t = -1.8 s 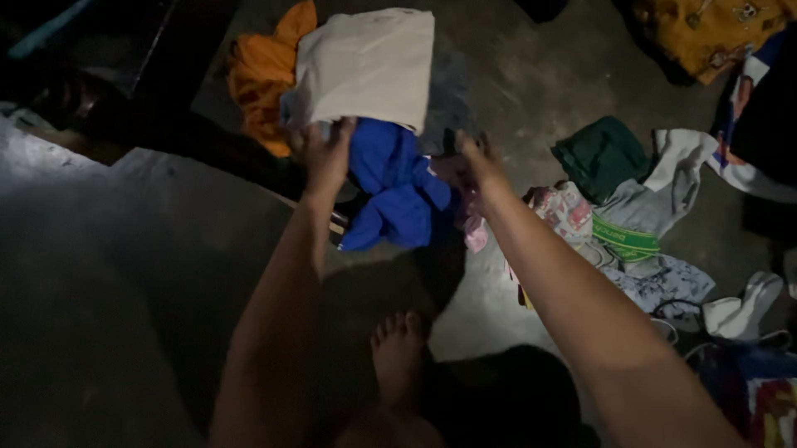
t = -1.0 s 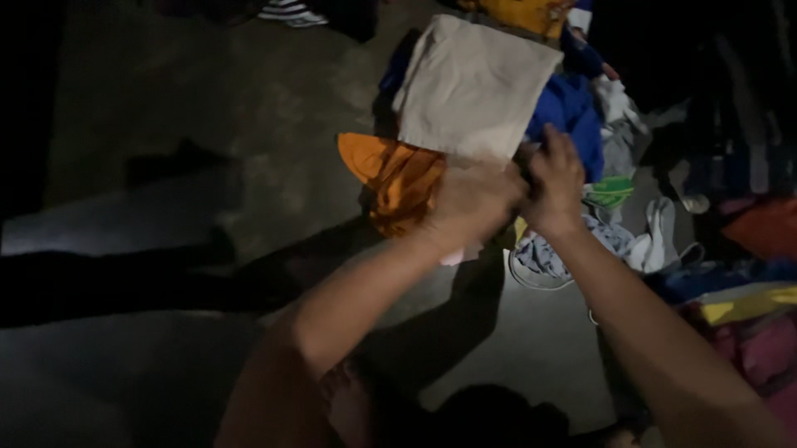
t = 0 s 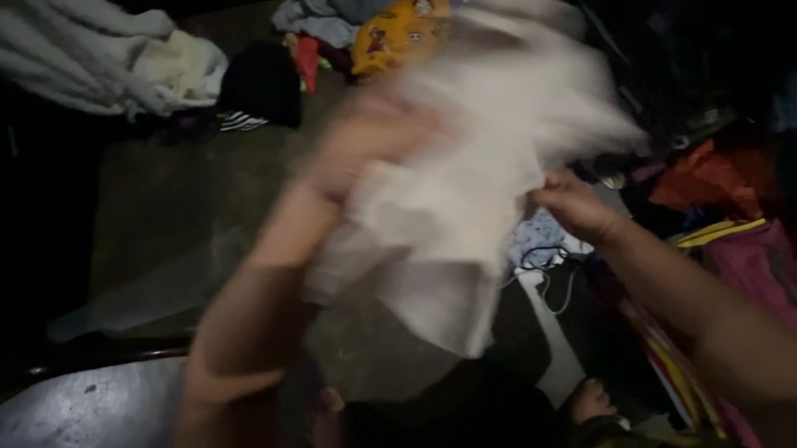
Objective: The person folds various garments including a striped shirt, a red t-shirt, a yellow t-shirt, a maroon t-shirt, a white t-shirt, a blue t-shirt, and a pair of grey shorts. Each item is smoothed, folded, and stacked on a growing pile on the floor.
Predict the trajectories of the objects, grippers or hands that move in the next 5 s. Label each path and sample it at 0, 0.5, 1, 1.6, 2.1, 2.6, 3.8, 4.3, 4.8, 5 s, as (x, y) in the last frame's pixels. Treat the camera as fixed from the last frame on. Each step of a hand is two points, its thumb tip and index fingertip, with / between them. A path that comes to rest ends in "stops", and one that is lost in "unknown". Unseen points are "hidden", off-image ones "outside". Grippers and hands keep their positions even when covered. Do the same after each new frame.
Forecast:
beige printed shorts: (467, 187) (394, 164) (455, 152) (571, 131) (638, 216) (639, 241) (775, 111) (782, 174) (627, 307) (545, 264)
left hand: (459, 130)/(482, 103) (428, 179)/(427, 128) (500, 112)/(508, 77) outside (487, 147)/(478, 143) (672, 170)/(679, 138) (557, 142)/(587, 115) (567, 175)/(596, 163) (526, 240)/(550, 243) (477, 290)/(494, 288)
right hand: (521, 187)/(507, 181) (476, 179)/(471, 173) (513, 222)/(513, 185) outside outside (763, 203)/(775, 198) outside outside (701, 385)/(688, 346) (631, 349)/(616, 310)

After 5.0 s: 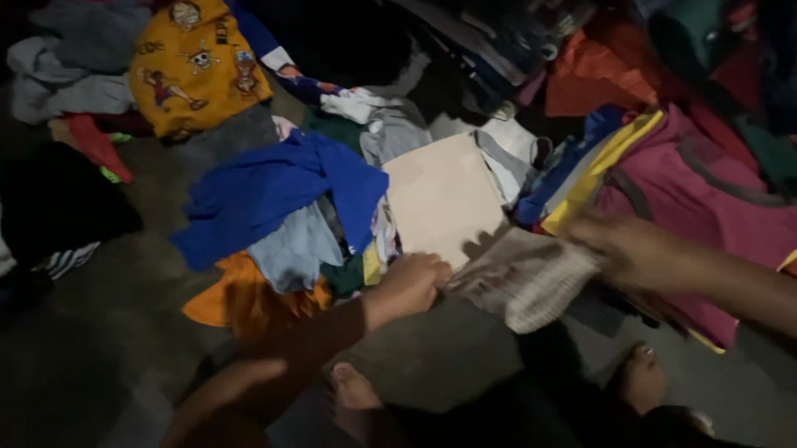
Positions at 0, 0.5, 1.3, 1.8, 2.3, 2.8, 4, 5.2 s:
beige printed shorts: (479, 230) (436, 206) outside outside outside outside outside outside
left hand: (435, 285)/(449, 274) (430, 252)/(434, 257) (755, 322)/(777, 311) outside outside outside outside outside
right hand: (583, 272)/(554, 244) (498, 277)/(495, 285) outside outside outside outside outside outside

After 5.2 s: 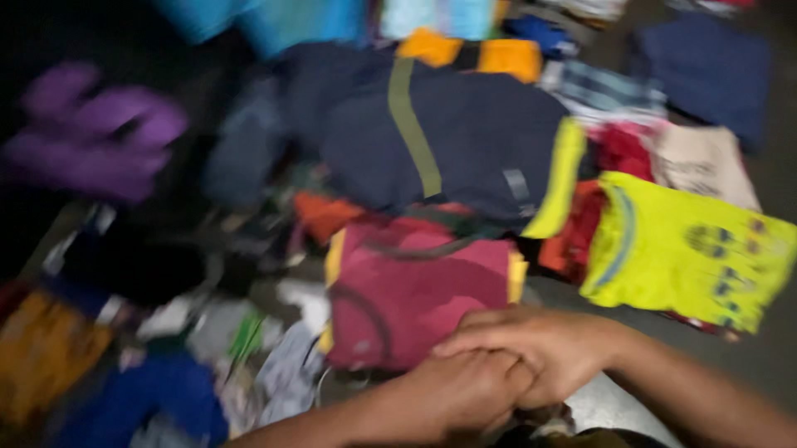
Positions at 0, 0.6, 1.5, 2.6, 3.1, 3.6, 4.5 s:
blue polo shirt: (156, 398) (156, 398) (124, 381) (161, 396) outside (127, 407) (169, 395)
left hand: (505, 401)/(518, 382) outside/(227, 447) outside (191, 394)/(208, 373) outside outside outside
right hand: (513, 390)/(443, 348) outside/(160, 447) (167, 281)/(155, 281) (216, 405)/(214, 371) outside (306, 292)/(273, 285) (276, 316)/(279, 305)

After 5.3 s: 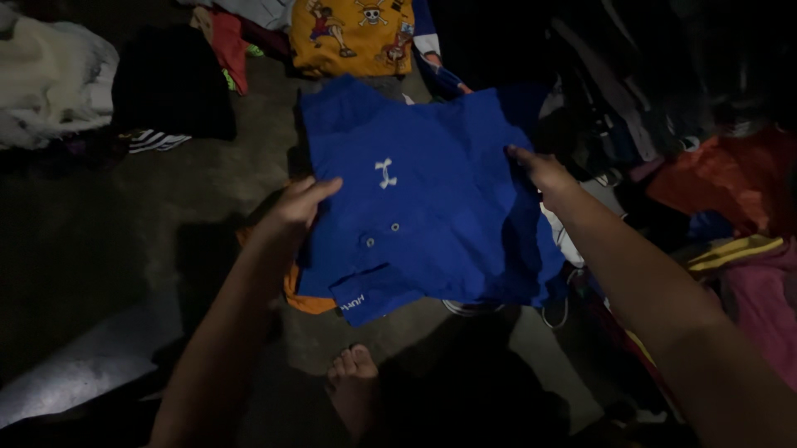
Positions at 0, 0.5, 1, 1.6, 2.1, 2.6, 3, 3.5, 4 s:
blue polo shirt: (430, 199) (415, 209) (365, 153) (408, 184) (414, 186) (416, 196) (423, 205) (414, 191) (407, 214)
left hand: (336, 179)/(339, 176) (315, 237)/(308, 233) (175, 165)/(165, 148) (322, 281)/(311, 277) (317, 290)/(313, 283) (319, 303)/(317, 290) (348, 263)/(368, 267) (302, 255)/(330, 243) (311, 150)/(321, 154)
right hand: (511, 149)/(516, 158) (362, 337)/(355, 344) (361, 308)/(355, 306) (550, 243)/(532, 231) (583, 237)/(561, 222) (511, 207)/(505, 180) (384, 224)/(394, 198) (413, 241)/(388, 238) (487, 167)/(478, 139)

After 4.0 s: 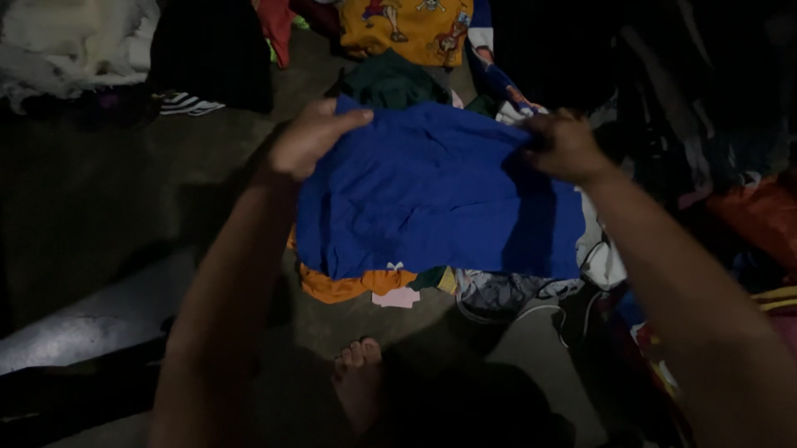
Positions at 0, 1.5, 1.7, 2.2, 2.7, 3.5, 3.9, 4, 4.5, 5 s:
blue polo shirt: (438, 193) (446, 206) (439, 211) (428, 210) (458, 204) (383, 188) (383, 190) (385, 195) (416, 253) (735, 263)
left hand: (361, 110)/(366, 117) (328, 183)/(331, 160) (322, 184)/(333, 157) (296, 158)/(301, 150) (451, 243)/(462, 208) (329, 178)/(334, 157) (330, 175)/(318, 147) (325, 182)/(306, 149) (401, 215)/(418, 217) (746, 267)/(752, 280)
right hand: (527, 158)/(522, 129) (503, 209)/(486, 199) (562, 184)/(546, 158) (566, 195)/(566, 183) (574, 201)/(567, 189) (469, 156)/(466, 148) (447, 179)/(455, 173) (436, 188)/(447, 175) (437, 363)/(434, 357) outside/(707, 385)

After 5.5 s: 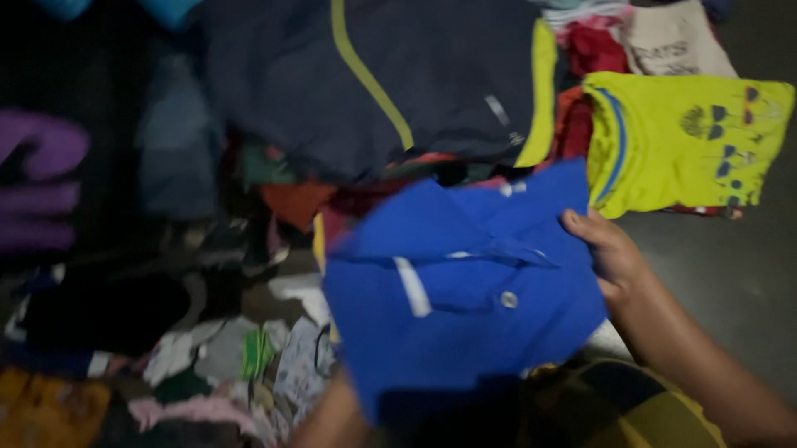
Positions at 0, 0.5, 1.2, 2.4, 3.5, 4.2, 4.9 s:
blue polo shirt: (461, 286) (720, 125) (719, 90) (713, 61) hidden hidden hidden
left hand: (420, 217)/(469, 218) (584, 52)/(643, 67) (635, 69)/(646, 32) (684, 87)/(680, 17) (314, 422)/(307, 409) outside outside
right hand: (569, 211)/(541, 197) outside outside (718, 50)/(764, 4) (286, 432)/(225, 440) (278, 412)/(252, 404) (193, 442)/(177, 425)

